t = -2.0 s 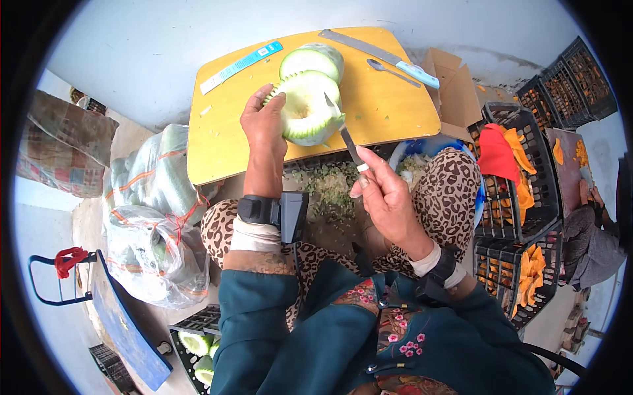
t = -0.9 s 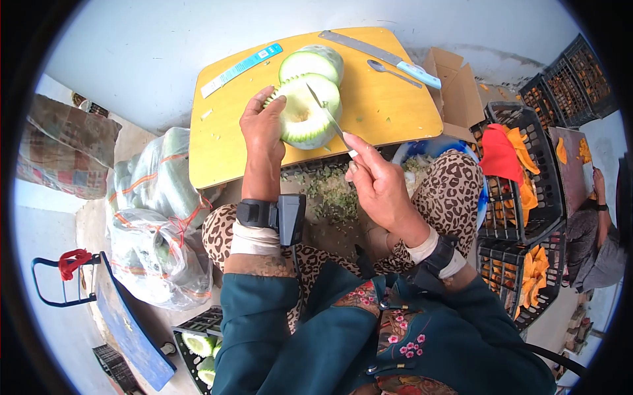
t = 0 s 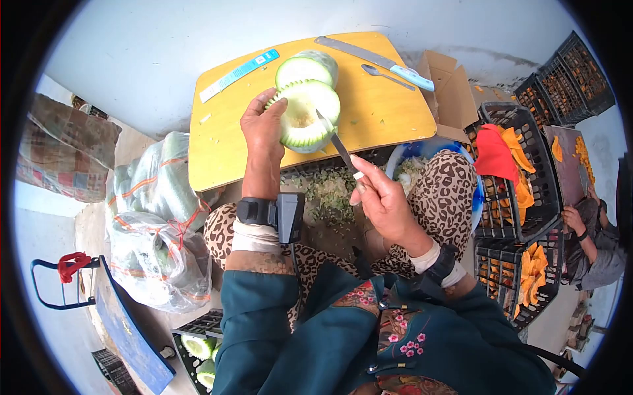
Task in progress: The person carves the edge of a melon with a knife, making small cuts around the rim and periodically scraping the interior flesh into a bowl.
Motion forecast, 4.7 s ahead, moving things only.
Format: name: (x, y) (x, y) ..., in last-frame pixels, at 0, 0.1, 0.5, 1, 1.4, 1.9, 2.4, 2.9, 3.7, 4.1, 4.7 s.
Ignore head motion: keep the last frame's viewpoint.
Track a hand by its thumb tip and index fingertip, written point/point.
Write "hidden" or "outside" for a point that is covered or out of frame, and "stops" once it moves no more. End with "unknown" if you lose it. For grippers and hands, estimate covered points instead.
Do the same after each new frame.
small carving knife with white handle: (342, 152) (346, 160) (356, 167) (351, 149) (348, 152) (348, 155) (349, 156) (342, 143) (335, 124) (347, 155) (352, 154)
right hand: (362, 188)/(353, 160) (367, 194)/(357, 168) (378, 203)/(368, 175) (366, 188)/(360, 158) (364, 191)/(358, 161) (365, 194)/(360, 162) (369, 196)/(360, 165) (357, 183)/(354, 153) (351, 168)/(347, 135) (365, 198)/(361, 167) (371, 196)/(364, 164)

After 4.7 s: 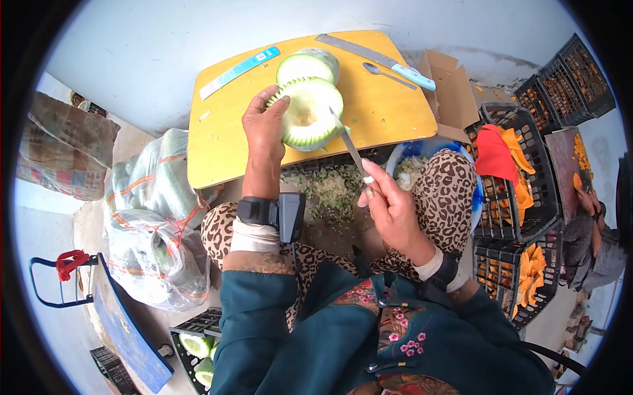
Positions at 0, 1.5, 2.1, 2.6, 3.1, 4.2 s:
small carving knife with white handle: (353, 152) (328, 119) (338, 135) (344, 164) (351, 155) (348, 155)
right hand: (372, 195)/(365, 163) (350, 162)/(343, 131) (355, 177)/(351, 148) (363, 201)/(350, 175) (368, 192)/(363, 161) (364, 195)/(358, 165)

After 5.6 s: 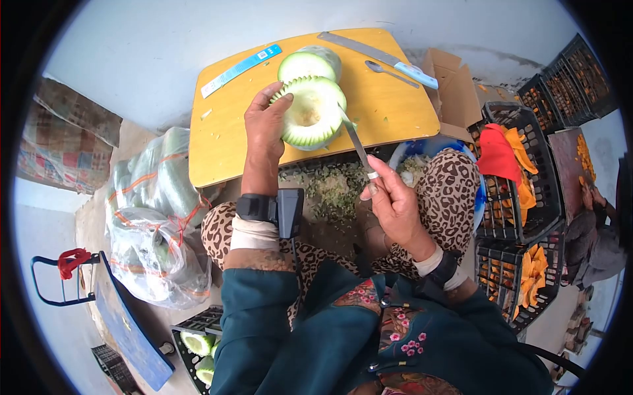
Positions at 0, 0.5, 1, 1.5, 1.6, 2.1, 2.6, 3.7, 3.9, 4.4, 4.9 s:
small carving knife with white handle: (359, 148) (353, 150) (353, 152) (353, 153) (354, 152) (341, 128) (346, 130) (352, 144) (347, 142) stops
right hand: (374, 189)/(370, 159) (368, 192)/(366, 162) (370, 196)/(367, 164) (370, 195)/(366, 165) (370, 196)/(366, 164) (356, 172)/(354, 140) (360, 177)/(357, 141) (369, 188)/(364, 155) (365, 185)/(359, 153) stops

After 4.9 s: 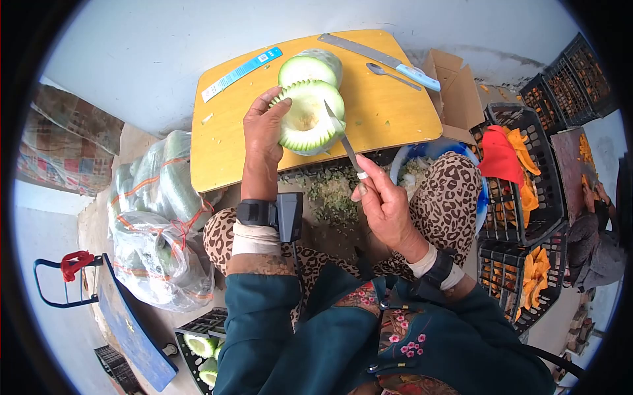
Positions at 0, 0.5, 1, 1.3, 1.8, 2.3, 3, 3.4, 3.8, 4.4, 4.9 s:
small carving knife with white handle: (347, 145) (344, 140) (338, 125) (341, 131) (348, 155) (359, 156) (365, 158) (373, 224) (366, 166) (361, 168) (362, 171)
right hand: (364, 189)/(359, 157) (360, 184)/(357, 155) (353, 171)/(350, 139) (358, 177)/(353, 144) (363, 196)/(360, 167) (374, 197)/(371, 167) (380, 204)/(375, 172) (392, 248)/(377, 225) (385, 209)/(382, 176) (380, 208)/(374, 175) (379, 210)/(373, 178)

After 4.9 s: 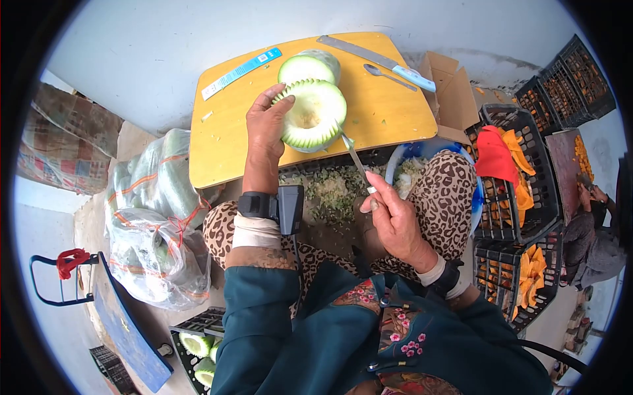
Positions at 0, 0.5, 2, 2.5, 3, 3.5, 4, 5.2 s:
small carving knife with white handle: (359, 166) (361, 164) (359, 162) (351, 146) (344, 122) (357, 142) (358, 154) (360, 160)
right hand: (376, 204)/(370, 173) (377, 207)/(372, 173) (372, 209)/(370, 171) (364, 193)/(363, 155) (361, 165)/(354, 130) (373, 189)/(368, 153) (375, 198)/(369, 163) (377, 205)/(371, 170)

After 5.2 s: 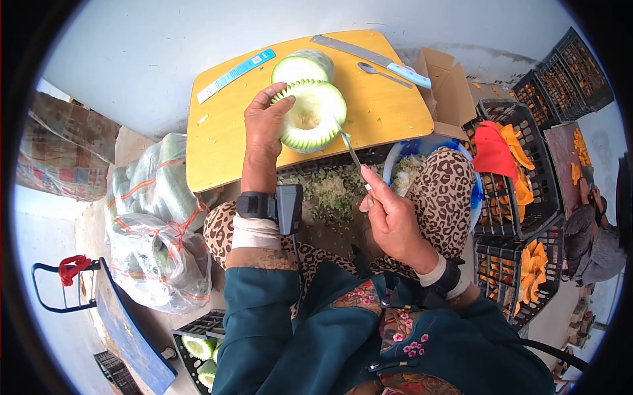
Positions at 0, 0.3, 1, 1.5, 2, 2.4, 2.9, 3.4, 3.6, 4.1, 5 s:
small carving knife with white handle: (355, 160) (360, 163) (357, 165) (354, 158) (346, 138) (354, 154) (368, 177) (347, 143) (345, 138) (341, 130) (341, 126)
right hand: (374, 205)/(366, 169) (377, 205)/(370, 170) (376, 208)/(368, 173) (366, 204)/(363, 166) (362, 188)/(358, 146) (368, 196)/(365, 159) (384, 217)/(379, 187) (367, 186)/(359, 153) (365, 181)/(358, 148) (363, 172)/(354, 139) (359, 168)/(352, 133)

